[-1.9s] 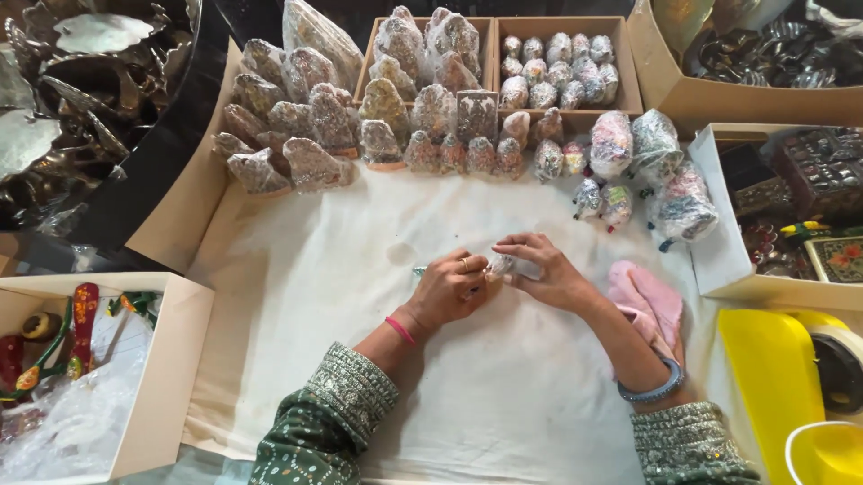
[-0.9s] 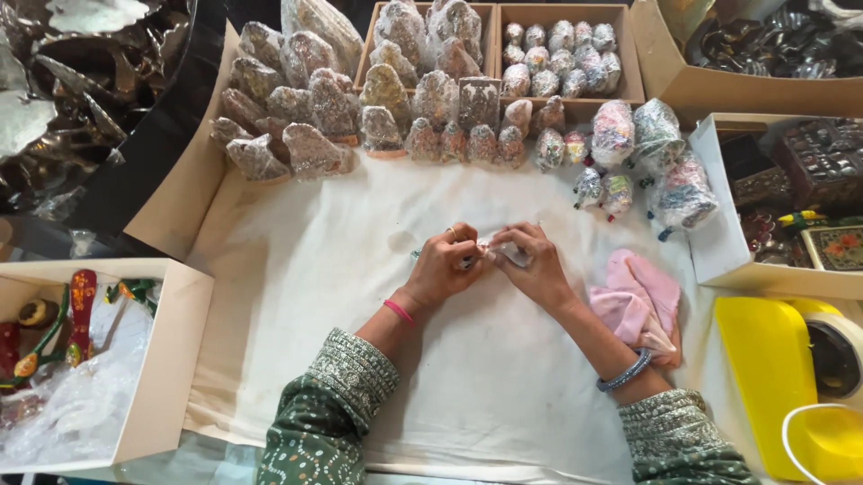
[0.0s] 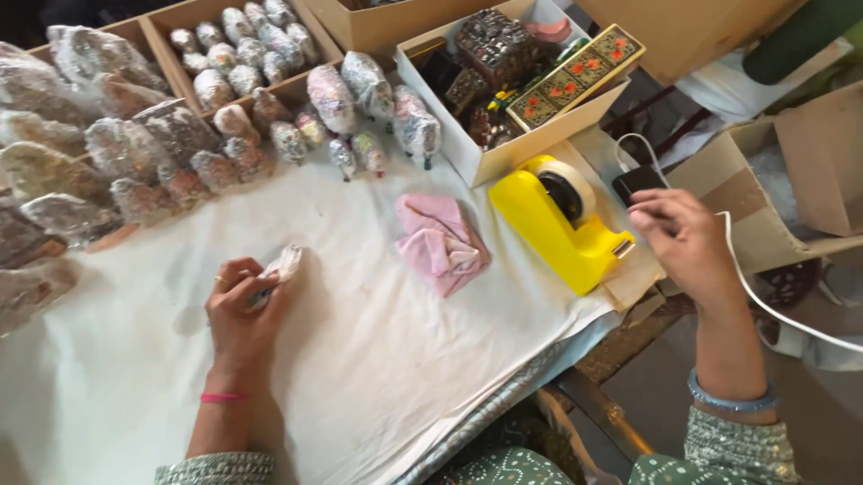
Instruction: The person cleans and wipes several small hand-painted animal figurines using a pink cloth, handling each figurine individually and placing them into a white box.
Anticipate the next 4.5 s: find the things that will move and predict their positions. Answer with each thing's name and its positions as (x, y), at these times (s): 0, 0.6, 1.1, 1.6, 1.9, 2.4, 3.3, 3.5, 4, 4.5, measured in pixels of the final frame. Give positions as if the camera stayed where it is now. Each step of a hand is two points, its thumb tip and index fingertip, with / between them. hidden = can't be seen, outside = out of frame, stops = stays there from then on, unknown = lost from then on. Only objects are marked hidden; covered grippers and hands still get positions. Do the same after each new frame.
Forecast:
plastic-wrapped painted bird figurine: (275, 273) (269, 276) (264, 274) (269, 274) (264, 268) (259, 279) (260, 281) (260, 283) (259, 286) (253, 284)
left hand: (281, 286)/(278, 278) (273, 289)/(271, 282) (267, 286)/(262, 280) (269, 285)/(266, 276) (268, 274)/(265, 276) (264, 293)/(258, 282) (269, 288)/(260, 291) (265, 289)/(260, 285) (263, 290)/(252, 288) (256, 284)/(243, 287)
right hand: (638, 217)/(633, 212) (615, 233)/(611, 234) (649, 260)/(645, 263) (643, 268)/(636, 273) (657, 252)/(654, 249) (482, 318)/(481, 316) (267, 260)/(280, 268) (266, 261)/(281, 265) (272, 271)/(278, 274) (273, 276)/(274, 277)

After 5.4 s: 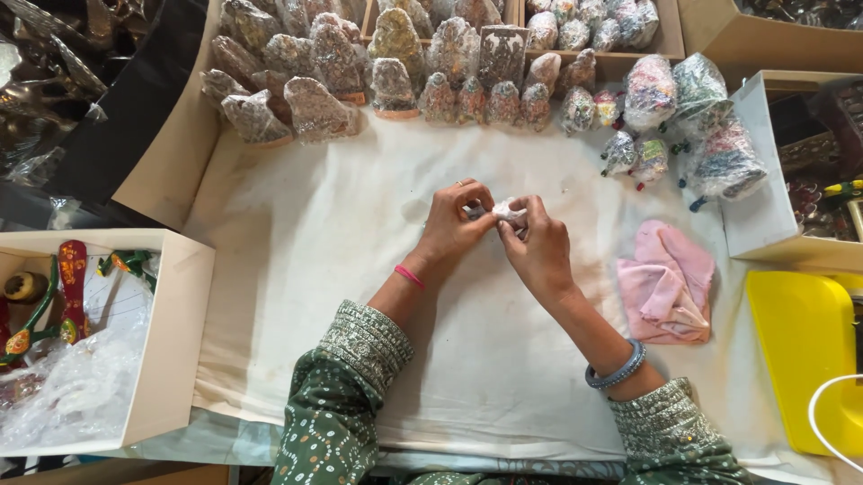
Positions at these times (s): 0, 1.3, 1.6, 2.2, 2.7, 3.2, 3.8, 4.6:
plastic-wrapped painted bird figurine: (496, 212) (505, 197) (514, 198) (491, 193) (514, 189) (511, 184) (517, 187) (521, 195)
left hand: (495, 214)/(488, 210) (483, 191)/(492, 194) (491, 195)/(501, 193) (491, 202)/(498, 199) (499, 212)/(510, 199) (498, 211)/(503, 186) (486, 211)/(497, 186) (499, 219)/(493, 203)
right hand: (500, 222)/(513, 207) (507, 215)/(524, 175) (523, 210)/(535, 175) (524, 219)/(528, 183) (508, 215)/(529, 184) (524, 214)/(526, 186) (522, 206)/(535, 192) (553, 189)/(545, 177)

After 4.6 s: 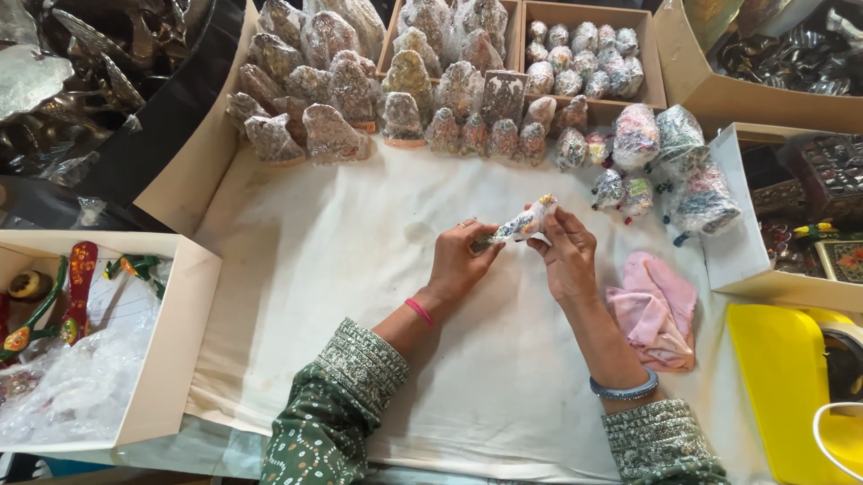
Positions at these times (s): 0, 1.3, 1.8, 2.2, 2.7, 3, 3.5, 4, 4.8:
left hand: (501, 244)/(497, 228) (502, 240)/(495, 218) (504, 238)/(502, 216) (512, 247)/(510, 218) (510, 247)/(508, 219) (499, 236)/(502, 210) (504, 240)/(511, 214) (508, 244)/(509, 224) (496, 239)/(512, 221)
right hand: (553, 218)/(545, 206) (530, 229)/(528, 225) (523, 230)/(533, 207) (518, 233)/(532, 212) (521, 233)/(536, 215) (534, 230)/(538, 207) (522, 231)/(534, 214) (518, 233)/(531, 217) (526, 229)/(532, 208)

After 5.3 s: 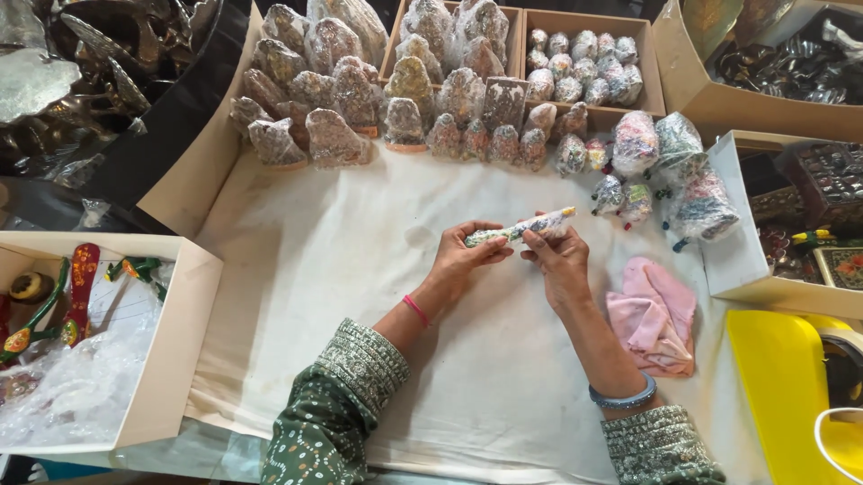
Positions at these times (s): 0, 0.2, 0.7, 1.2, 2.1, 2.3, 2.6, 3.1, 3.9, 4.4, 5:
plastic-wrapped painted bird figurine: (523, 229) (515, 226) (512, 224) (521, 219) (533, 231) (527, 233) (520, 237) (515, 233) (501, 252) (501, 250) (509, 248)
left hand: (500, 238)/(499, 224) (494, 233)/(496, 226) (450, 204)/(467, 204) (456, 211)/(450, 193) (472, 233)/(512, 202) (470, 235)/(502, 207) (487, 248)/(494, 229) (492, 241)/(493, 233) (502, 256)/(504, 249) (500, 250)/(502, 251) (499, 250)/(499, 254)
right hand: (531, 232)/(539, 212) (535, 230)/(549, 207) (536, 229)/(549, 215) (545, 225)/(560, 217) (552, 224)/(552, 225) (548, 225)/(550, 225) (543, 228)/(545, 228) (540, 226)/(550, 216) (510, 253)/(510, 249) (514, 252)/(510, 251) (507, 256)/(507, 250)

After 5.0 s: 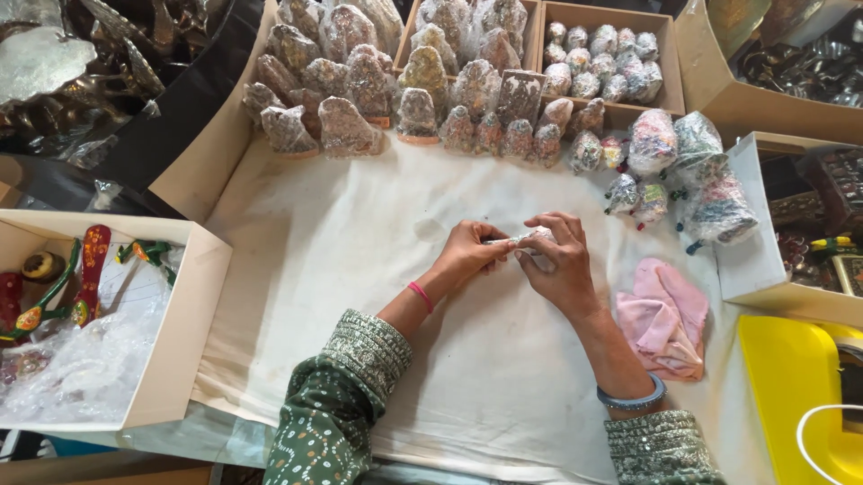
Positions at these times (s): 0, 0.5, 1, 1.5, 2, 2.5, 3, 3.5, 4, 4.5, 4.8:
plastic-wrapped painted bird figurine: (523, 241) (523, 229) (529, 232) (528, 233) (527, 228) (523, 226) (512, 201) (502, 184) (508, 176) (512, 173) (502, 178)
left hand: (513, 243)/(512, 247) (506, 237)/(506, 244) (510, 240)/(509, 239) (510, 241)/(507, 239) (507, 236)/(507, 235) (504, 232)/(505, 232) (496, 209)/(499, 214) (490, 199)/(491, 198) (497, 199)/(491, 188) (493, 199)/(499, 179) (490, 191)/(492, 180)
right hand: (521, 249)/(522, 243) (604, 343)/(610, 331) outside outside outside outside (747, 458)/(741, 448) (517, 202)/(513, 205) (509, 194)/(507, 199) (507, 190)/(506, 197) (504, 193)/(508, 190)

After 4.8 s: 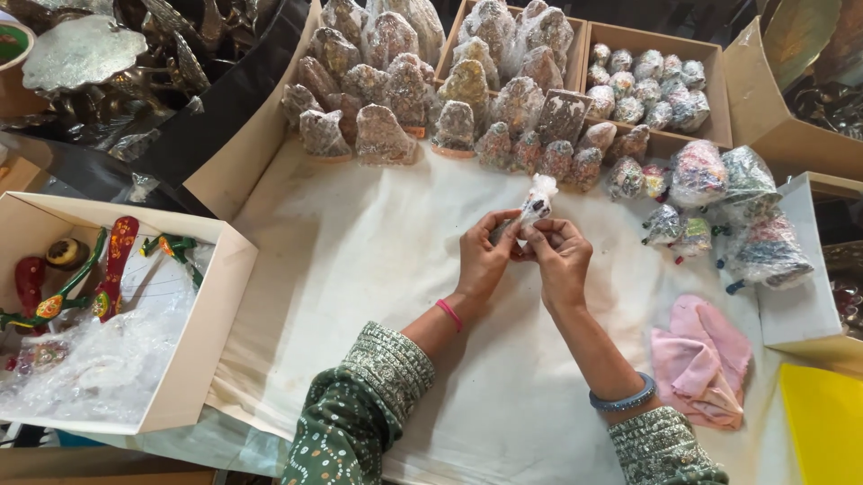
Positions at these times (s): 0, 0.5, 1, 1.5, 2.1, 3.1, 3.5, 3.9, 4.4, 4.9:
plastic-wrapped painted bird figurine: (531, 212) (529, 214) (526, 211) (529, 220) (502, 206) (511, 223) (501, 212) (501, 211) (482, 202) (479, 202)
left hand: (519, 225)/(521, 213) (510, 221)/(518, 217) (496, 219)/(508, 215) (498, 223)/(510, 225) (494, 219)/(501, 217) (501, 230)/(496, 208) (488, 219)/(478, 201) (488, 218)/(477, 206) (468, 206)/(459, 192) (461, 207)/(451, 179)
right hand: (532, 227)/(537, 224) (527, 225)/(537, 225) (526, 222)/(537, 232) (550, 212)/(557, 197) (518, 237)/(523, 221) (545, 232)/(546, 216) (546, 227)/(547, 214) (547, 222)/(551, 214) (570, 216)/(566, 212) (558, 223)/(558, 219)

